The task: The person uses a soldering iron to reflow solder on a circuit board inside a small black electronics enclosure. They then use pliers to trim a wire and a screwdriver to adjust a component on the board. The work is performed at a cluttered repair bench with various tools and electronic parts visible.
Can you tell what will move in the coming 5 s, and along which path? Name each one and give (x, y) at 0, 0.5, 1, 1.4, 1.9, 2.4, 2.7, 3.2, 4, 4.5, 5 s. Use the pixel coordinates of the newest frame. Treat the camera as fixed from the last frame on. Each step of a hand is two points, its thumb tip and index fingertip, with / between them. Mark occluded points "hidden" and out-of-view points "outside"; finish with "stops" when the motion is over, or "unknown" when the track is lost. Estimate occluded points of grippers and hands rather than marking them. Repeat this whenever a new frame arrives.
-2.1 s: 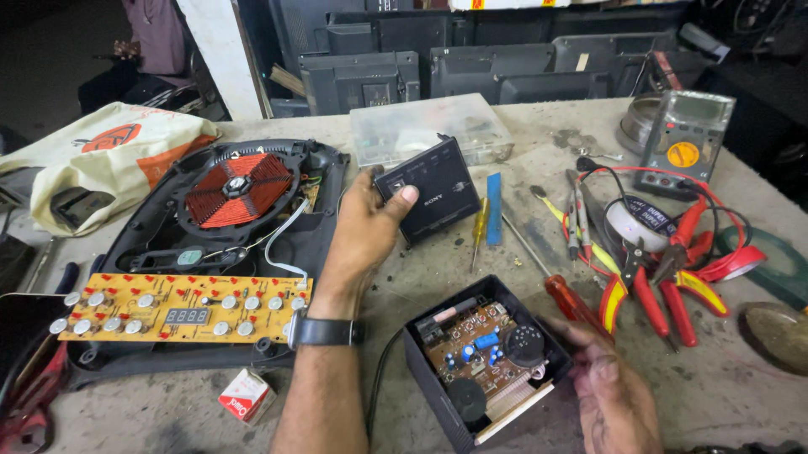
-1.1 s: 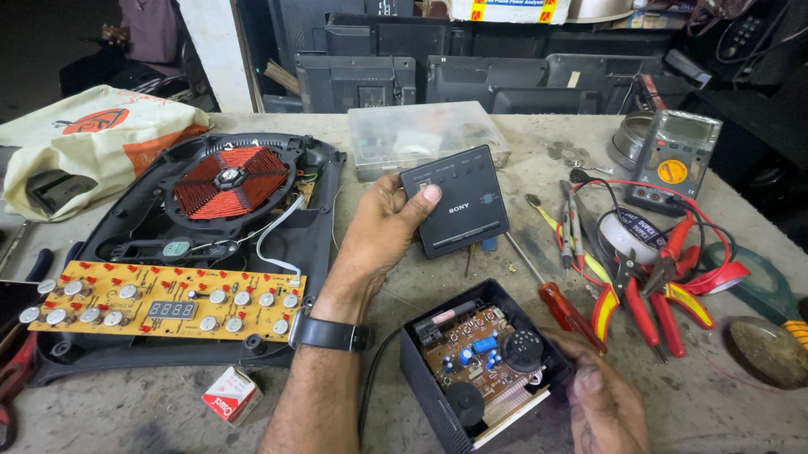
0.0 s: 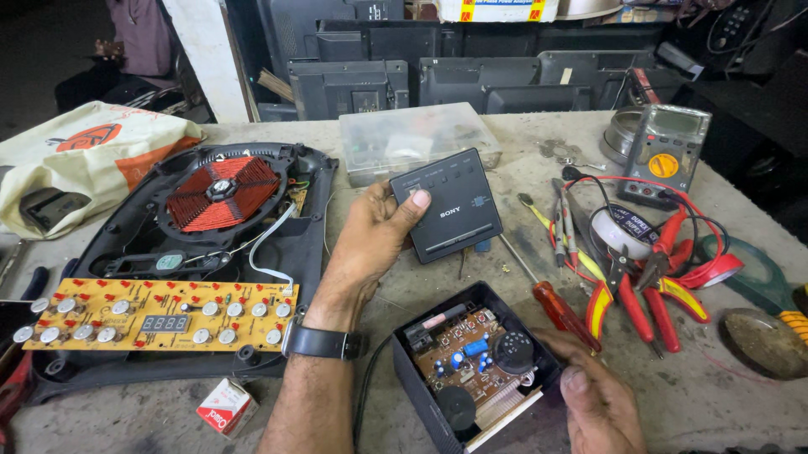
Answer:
black Sony cover panel: (447, 204) (447, 205) (432, 205) (435, 218) (439, 230) (445, 238) stops
black enclosure with circuit board: (477, 367) (475, 368) (475, 372) (475, 377) (478, 387) (498, 409) (511, 425) (512, 429) (506, 417) (496, 398) (495, 412)
left hand: (424, 194)/(416, 181) (424, 195)/(419, 180) (425, 207)/(393, 172) (429, 222)/(394, 189) (427, 223)/(359, 169) (505, 424)/(518, 408) (516, 437)/(543, 435) (525, 436)/(542, 424) (512, 411)/(542, 391) (496, 417)/(486, 370) outside/(379, 381)
right hand: (581, 374)/(537, 341) (573, 376)/(533, 344) (575, 377)/(538, 341) (578, 386)/(539, 349) (579, 393)/(542, 356) (584, 399)/(544, 365) (584, 401)/(546, 368) (579, 397)/(543, 366) (580, 398)/(544, 363) (605, 399)/(551, 360) (596, 394)/(548, 367)

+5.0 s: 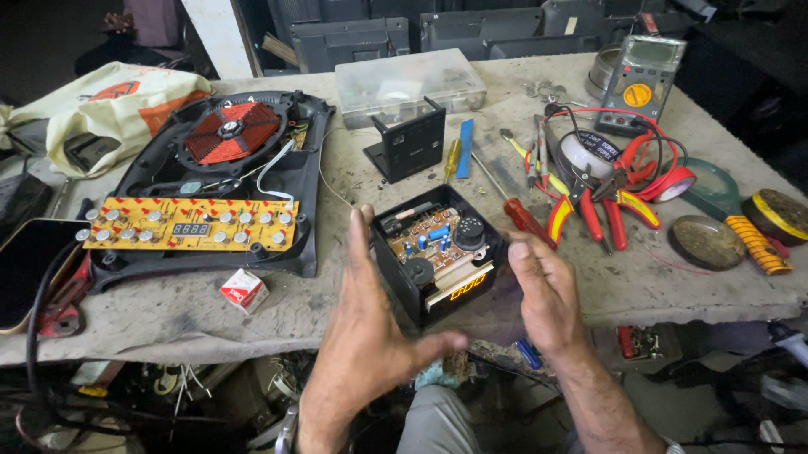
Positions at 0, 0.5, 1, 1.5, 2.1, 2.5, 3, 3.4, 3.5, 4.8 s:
black enclosure with circuit board: (436, 255) (437, 249) (434, 246) (435, 248) (434, 249) (430, 252) (417, 255) (412, 252) (412, 253) (434, 249)
red-handled long-nose pliers: (624, 165) (624, 165) (624, 165) (624, 165) (624, 165) (624, 165) (624, 165) (629, 170) (627, 169) (669, 118)
left hand: (459, 339)/(339, 212) (463, 329)/(341, 227) (468, 326)/(349, 231) (462, 327)/(352, 236) (460, 326)/(354, 236) (452, 328)/(349, 234) (437, 326)/(340, 230) (426, 328)/(340, 231) (428, 328)/(340, 230) (447, 326)/(349, 220)
right hand: (518, 245)/(488, 236) (514, 243)/(489, 236) (508, 241)/(492, 226) (506, 245)/(491, 227) (510, 248)/(500, 232) (508, 253)/(500, 238) (560, 240)/(553, 214) (659, 186)/(661, 160) (650, 191)/(652, 160) (679, 89)/(675, 94)

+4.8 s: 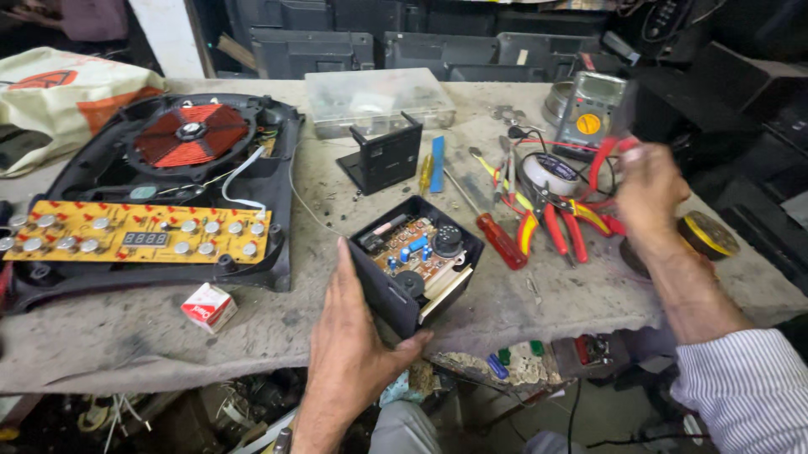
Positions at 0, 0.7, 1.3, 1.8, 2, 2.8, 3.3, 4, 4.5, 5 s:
red-handled long-nose pliers: (615, 149) (637, 189) (626, 174) (548, 224) (528, 248) (518, 251) (518, 252) (516, 247) stops
left hand: (426, 340)/(330, 233) (426, 340)/(332, 237) (420, 330)/(340, 209) (411, 336)/(351, 217) (404, 338)/(353, 218) (403, 345)/(357, 219) (406, 346)/(359, 218) stops
right hand: (628, 125)/(623, 129) (667, 154)/(654, 153) (619, 257)/(589, 196) (603, 245)/(541, 180) (574, 254)/(511, 195) (559, 248)/(499, 201) (588, 248)/(511, 197) (593, 236)/(524, 188) (596, 238)/(533, 192) (596, 246)/(536, 199)

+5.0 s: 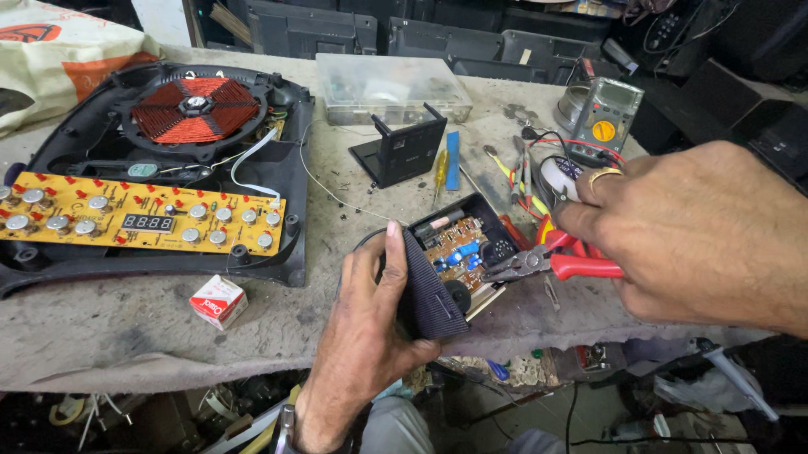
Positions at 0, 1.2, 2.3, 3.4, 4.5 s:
black enclosure with circuit board: (453, 264) (450, 255) (446, 256) (445, 261) (436, 264)
red-handled long-nose pliers: (547, 259) (543, 251) (544, 241) (537, 249) (525, 251)
left hand: (434, 351)/(391, 222) (428, 346)/(382, 212) (427, 346)/(382, 214) (427, 351)/(381, 222) (428, 348)/(374, 225)
right hand: (641, 266)/(576, 213) (629, 258)/(561, 201) (624, 236)/(545, 195) (596, 263)/(522, 191) (577, 233)/(562, 206)

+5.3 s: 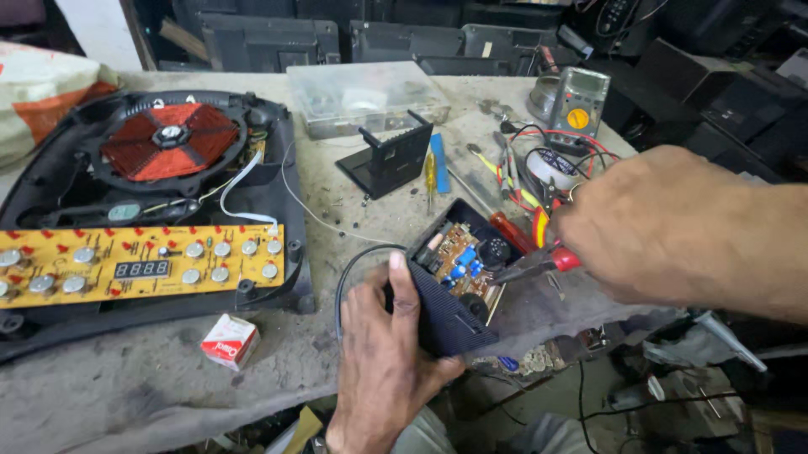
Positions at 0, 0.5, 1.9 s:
red-handled long-nose pliers: (545, 260) (537, 258) (556, 149)
left hand: (452, 353)/(391, 250) (451, 352)/(385, 245) (489, 366)/(369, 236)
right hand: (616, 259)/(624, 243) (592, 242)/(592, 215) (556, 214)/(544, 189)

